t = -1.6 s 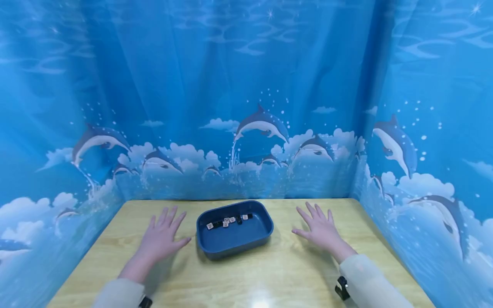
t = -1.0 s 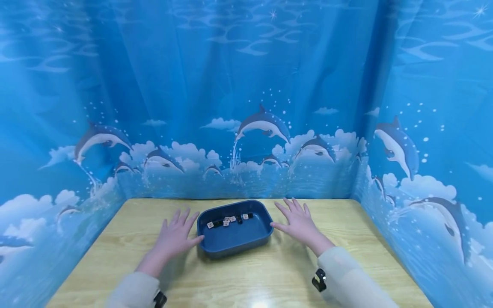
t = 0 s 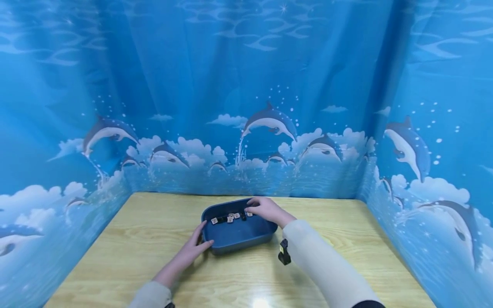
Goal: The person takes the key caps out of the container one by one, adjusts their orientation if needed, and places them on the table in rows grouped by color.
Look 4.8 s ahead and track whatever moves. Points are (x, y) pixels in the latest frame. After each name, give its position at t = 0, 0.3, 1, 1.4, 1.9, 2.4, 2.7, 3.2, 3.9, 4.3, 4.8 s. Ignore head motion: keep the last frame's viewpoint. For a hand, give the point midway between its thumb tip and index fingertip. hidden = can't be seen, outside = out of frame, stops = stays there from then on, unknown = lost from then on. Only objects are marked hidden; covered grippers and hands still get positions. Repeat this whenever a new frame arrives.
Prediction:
black key cap: (243, 218) (243, 218) hidden hidden hidden (245, 213) (247, 213) (254, 217) (255, 231) (256, 244) (260, 256)
right hand: (244, 206) (241, 210) (242, 219) (243, 220) (243, 217) (243, 214) (246, 213) (251, 216) (252, 231) (253, 246) (258, 257)

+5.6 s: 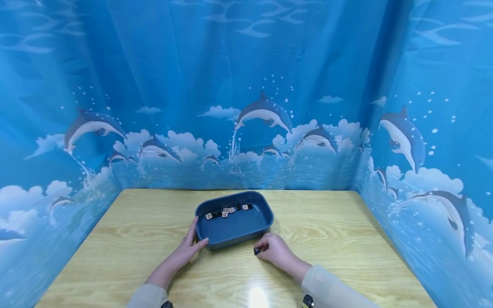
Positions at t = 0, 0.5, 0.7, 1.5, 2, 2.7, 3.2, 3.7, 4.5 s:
black key cap: (239, 207) (239, 207) (239, 207) (239, 207) (239, 207) hidden hidden (245, 208) (255, 215)
right hand: (255, 253) (255, 247) (253, 239) (241, 207) (236, 205) (234, 208) (241, 217) (242, 211) (252, 217)

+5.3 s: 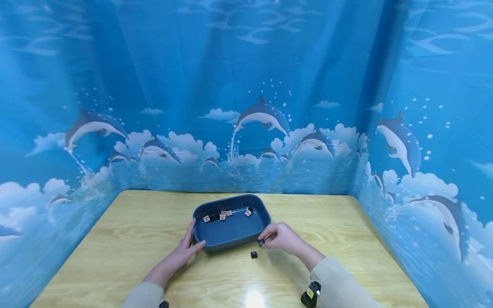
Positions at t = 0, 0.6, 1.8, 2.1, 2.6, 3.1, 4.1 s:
black key cap: (261, 242) (259, 251) stops
right hand: (259, 244) (259, 253) (261, 249) (259, 238) (249, 217) (229, 211) (216, 217)

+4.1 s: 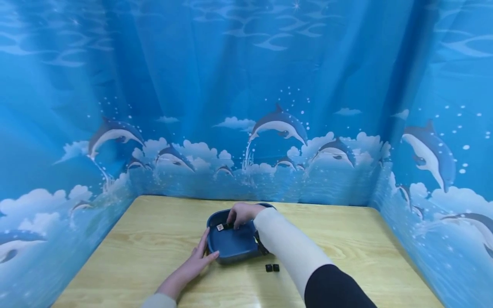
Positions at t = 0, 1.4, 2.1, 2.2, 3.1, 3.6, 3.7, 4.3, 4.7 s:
black key cap: (230, 225) hidden (243, 226) (245, 225) (267, 230) (275, 240) (278, 242) (287, 258) (286, 264)
right hand: (230, 226) (237, 237) (243, 231) (245, 229) (265, 234) (274, 242) (276, 244) (286, 261) (285, 267)

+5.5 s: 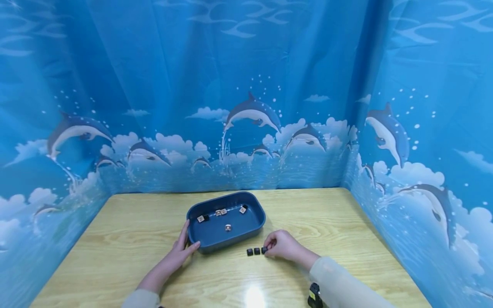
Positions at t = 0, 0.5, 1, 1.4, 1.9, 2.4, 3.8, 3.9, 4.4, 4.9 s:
black key cap: (206, 217) (206, 217) (206, 217) (206, 217) (206, 217) (206, 217) (207, 220) (207, 220) (214, 220) (223, 218)
right hand: (264, 253) (265, 252) (257, 232) (239, 216) (217, 212) (207, 214) (208, 227) (209, 227) (213, 223) (223, 222)

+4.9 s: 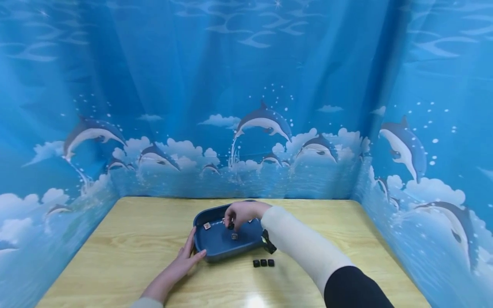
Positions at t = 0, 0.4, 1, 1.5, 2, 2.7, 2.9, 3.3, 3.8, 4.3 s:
black key cap: (230, 226) (240, 229) (256, 238) (269, 249) (278, 253) (279, 261) stops
right hand: (230, 230) (238, 233) (254, 241) (268, 252) (275, 255) (277, 265) (276, 265) (276, 265) (276, 265) (279, 241)

